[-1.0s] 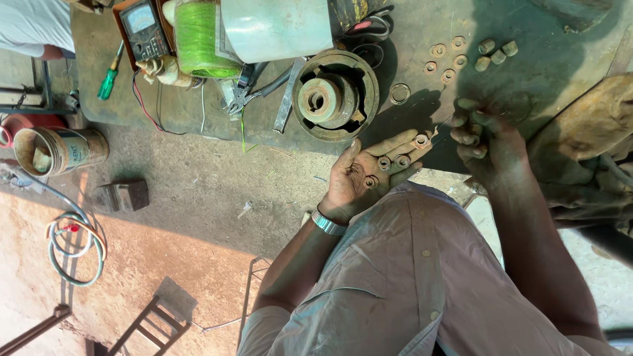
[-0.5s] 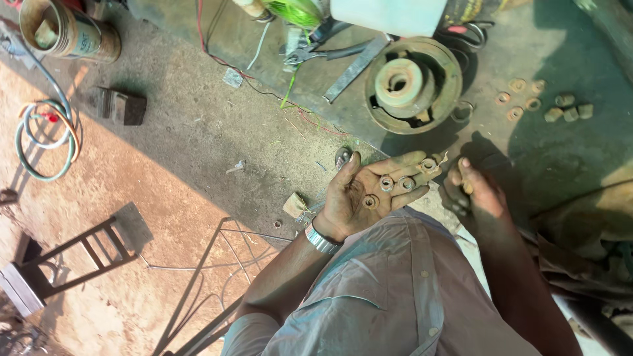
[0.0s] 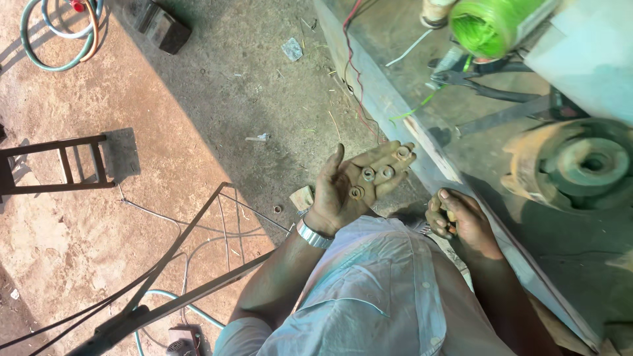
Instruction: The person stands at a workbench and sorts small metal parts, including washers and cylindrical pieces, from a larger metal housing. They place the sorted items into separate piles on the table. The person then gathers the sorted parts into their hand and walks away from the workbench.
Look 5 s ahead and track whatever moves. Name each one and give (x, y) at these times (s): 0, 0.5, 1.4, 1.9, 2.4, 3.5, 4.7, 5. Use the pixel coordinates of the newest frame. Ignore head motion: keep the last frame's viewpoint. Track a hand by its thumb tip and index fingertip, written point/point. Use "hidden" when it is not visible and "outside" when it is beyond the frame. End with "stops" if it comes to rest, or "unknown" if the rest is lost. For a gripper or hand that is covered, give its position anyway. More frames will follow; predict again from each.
bunch of metal washers: (378, 173) (258, 102) (130, 112) (79, 151) (13, 188) outside outside outside
bunch of metal nuts: (447, 215) (370, 156) (211, 34) (93, 85) hidden hidden outside outside
left hand: (336, 141)/(397, 144) (212, 83)/(268, 73) (97, 130)/(125, 97) (63, 178)/(68, 146) (3, 216)/(1, 188) outside outside outside
right hand: (443, 190)/(435, 210) (380, 121)/(354, 133) (203, 22)/(204, 34) (73, 92)/(84, 99) (61, 105)/(69, 103) (3, 217)/(12, 211) outside outside

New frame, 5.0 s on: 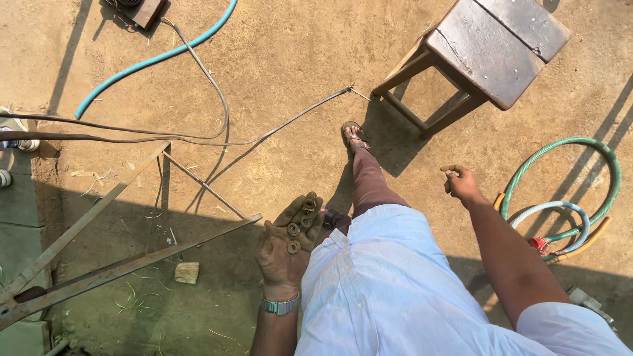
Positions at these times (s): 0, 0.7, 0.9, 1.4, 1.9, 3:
bunch of metal washers: (300, 224) (360, 88) (358, 92) (308, 47) (347, 76) (271, 247)
bunch of metal nuts: (450, 175) (456, 53) (455, 64) (440, 111) (360, 199) (242, 250)
dark wooden stool: (479, 61) (483, 33) (471, 43) (470, 83) (386, 168) (274, 243)
left hand: (253, 185)/(313, 152) (318, 71)/(366, 62) (325, 64)/(368, 68) (288, 2)/(329, 38) (361, 36)/(366, 79) (280, 262)/(267, 259)
right hand: (432, 150)/(424, 152) (495, 1)/(458, 21) (489, 17)/(454, 33) (474, 79)/(455, 90) (390, 176)/(369, 184) (262, 265)/(263, 262)

